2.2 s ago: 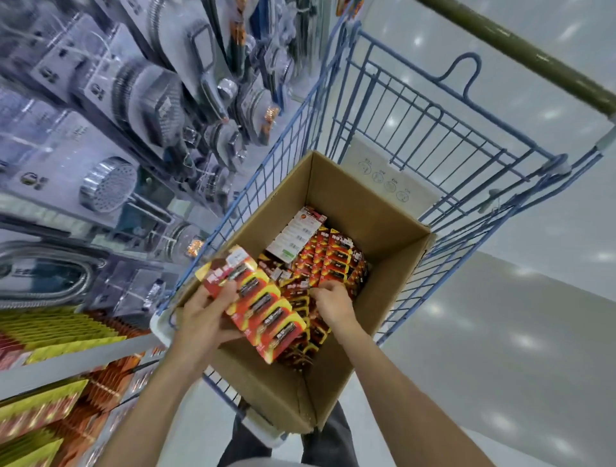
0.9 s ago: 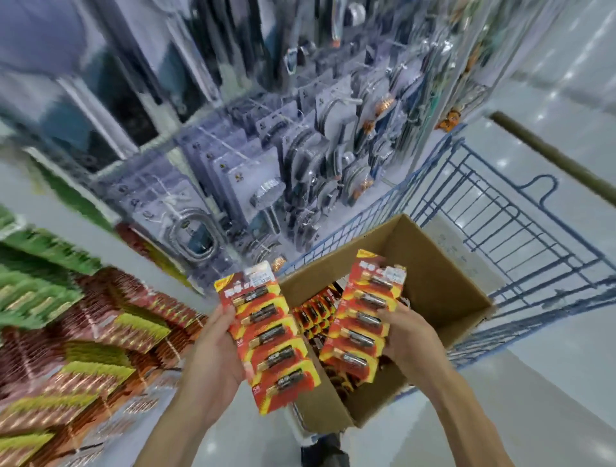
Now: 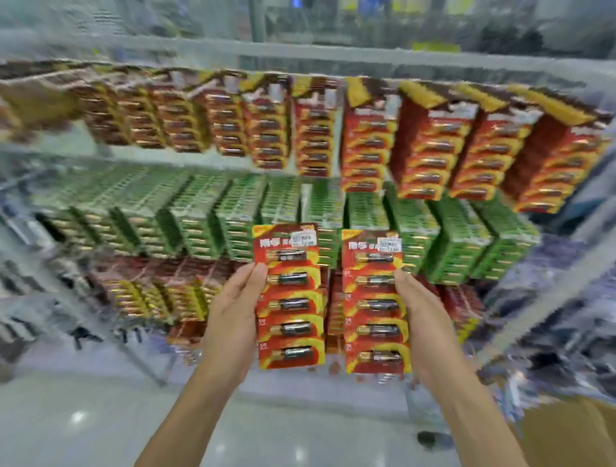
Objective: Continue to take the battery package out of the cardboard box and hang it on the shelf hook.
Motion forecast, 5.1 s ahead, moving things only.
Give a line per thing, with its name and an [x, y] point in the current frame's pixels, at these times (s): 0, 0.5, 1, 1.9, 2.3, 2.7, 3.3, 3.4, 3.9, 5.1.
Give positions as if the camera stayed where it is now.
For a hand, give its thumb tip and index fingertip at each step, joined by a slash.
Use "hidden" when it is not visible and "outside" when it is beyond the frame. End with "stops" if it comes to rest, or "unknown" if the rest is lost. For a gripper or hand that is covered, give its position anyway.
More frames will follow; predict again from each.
red and yellow battery pack: [289, 296] [169, 235] [115, 181] outside [6, 130] [78, 116] [94, 113] [94, 112] [93, 113] hidden
red and yellow battery pack: [375, 301] [251, 227] [182, 174] [102, 177] [91, 170] [74, 131] [127, 131] [142, 126] [166, 116] hidden
left hand: [266, 268]/[285, 269] [134, 210]/[159, 209] [85, 163]/[106, 163] outside outside [49, 96]/[73, 101] [62, 94]/[81, 103] [64, 97]/[82, 105] [68, 120]/[83, 124] [325, 301]/[335, 306]
right hand: [393, 273]/[372, 276] [258, 194]/[249, 197] [189, 147]/[180, 154] [111, 155]/[108, 159] [106, 153]/[95, 153] [85, 107]/[91, 114] [145, 111]/[124, 115] [157, 107]/[143, 111] [178, 112]/[176, 121] [424, 431]/[416, 425]

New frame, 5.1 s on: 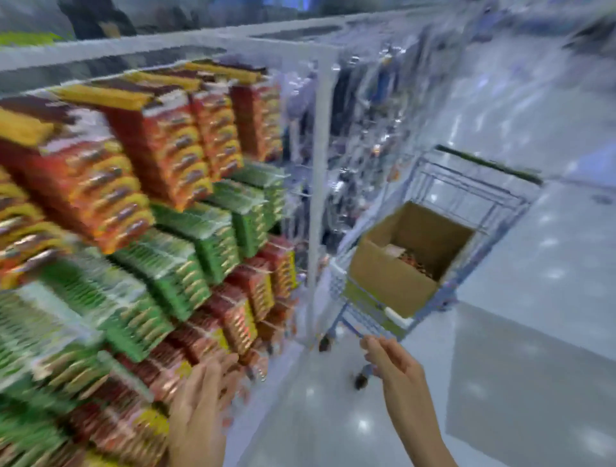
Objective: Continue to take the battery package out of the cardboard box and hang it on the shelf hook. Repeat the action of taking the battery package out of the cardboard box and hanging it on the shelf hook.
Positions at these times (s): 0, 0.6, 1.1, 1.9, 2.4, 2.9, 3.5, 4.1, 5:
red and yellow battery pack: hidden hidden hidden [410, 252] [407, 263] [405, 242] [399, 235] [396, 203] [354, 216]
red and yellow battery pack: hidden hidden [418, 271] [418, 271] [418, 271] [421, 271] [413, 295] [423, 236] [373, 222]
left hand: [224, 359]/[237, 350] [363, 274]/[372, 277] [383, 215]/[391, 216] [409, 250]/[405, 255] [414, 264]/[402, 266] [405, 242]/[402, 241] [404, 233]/[393, 238] [397, 203]/[392, 201] [349, 219]/[340, 218]
right hand: [370, 342]/[364, 346] [474, 311]/[467, 312] [460, 251]/[454, 253] [461, 229]/[457, 230] [454, 231]/[451, 231] [430, 241]/[430, 244] [415, 269]/[427, 268] [432, 208]/[428, 209] [401, 184]/[383, 191]

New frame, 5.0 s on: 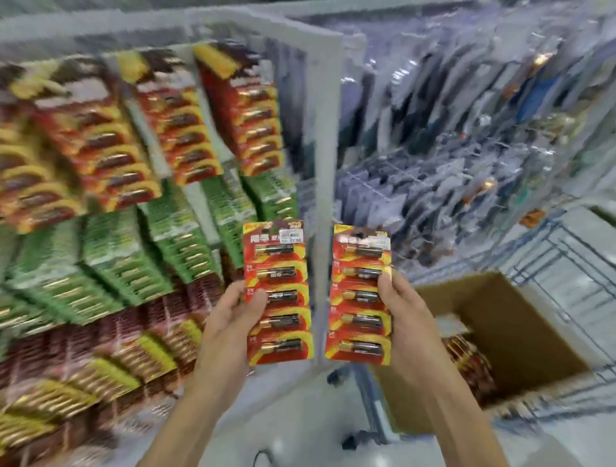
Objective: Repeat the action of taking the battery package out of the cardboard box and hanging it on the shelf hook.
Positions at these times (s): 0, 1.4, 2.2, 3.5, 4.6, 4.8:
red and yellow battery pack: [277, 292] outside outside outside outside outside
red and yellow battery pack: [360, 295] outside outside outside outside outside
left hand: [258, 296]/[264, 285] outside outside outside outside outside
right hand: [376, 273]/[356, 269] outside outside outside outside outside

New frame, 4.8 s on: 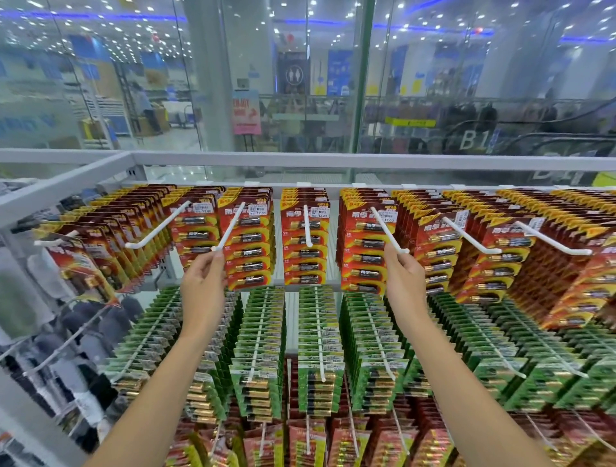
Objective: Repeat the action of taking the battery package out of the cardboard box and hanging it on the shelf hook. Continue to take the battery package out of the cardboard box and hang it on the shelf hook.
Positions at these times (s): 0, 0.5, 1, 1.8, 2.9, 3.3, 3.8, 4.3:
left hand: [220, 253]/[226, 251] [270, 326]/[282, 318] outside outside outside outside outside outside
right hand: [390, 245]/[377, 260] [429, 326]/[421, 316] outside outside outside outside outside outside

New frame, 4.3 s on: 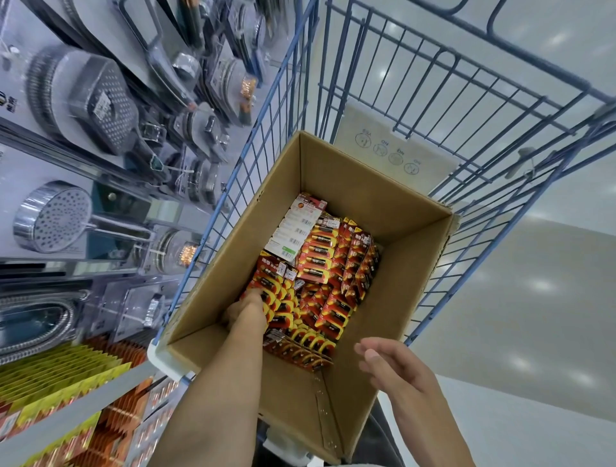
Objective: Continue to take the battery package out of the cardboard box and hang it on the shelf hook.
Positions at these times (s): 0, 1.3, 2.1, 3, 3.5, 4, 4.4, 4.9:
red and yellow battery pack: [269, 288] [224, 296] [199, 320] hidden hidden hidden hidden hidden
red and yellow battery pack: [319, 250] [319, 245] [331, 293] hidden hidden hidden hidden hidden
left hand: [262, 283]/[242, 311] [240, 356]/[230, 286] [160, 321]/[195, 293] unknown
right hand: [366, 348]/[358, 342] [309, 249]/[337, 254] [317, 303]/[332, 275] unknown

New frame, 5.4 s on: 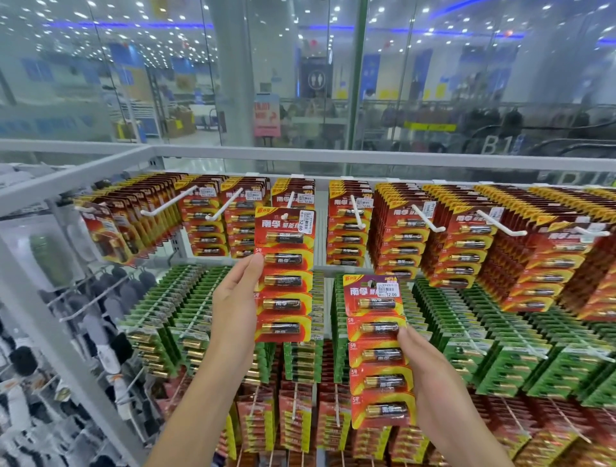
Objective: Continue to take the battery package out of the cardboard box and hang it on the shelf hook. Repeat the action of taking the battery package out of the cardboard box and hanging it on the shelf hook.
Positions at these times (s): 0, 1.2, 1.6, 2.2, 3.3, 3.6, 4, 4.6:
red and yellow battery pack: [284, 274] [293, 233] [292, 232] [292, 230] hidden hidden hidden hidden
red and yellow battery pack: [379, 350] [355, 270] [351, 241] [347, 233] hidden hidden hidden hidden
left hand: [260, 259]/[275, 257] [273, 225]/[285, 228] [274, 225]/[285, 229] [262, 249]/[272, 248] outside outside outside outside
right hand: [395, 326]/[377, 318] [376, 255]/[357, 254] [369, 227]/[355, 231] [369, 254]/[370, 248] outside outside outside outside

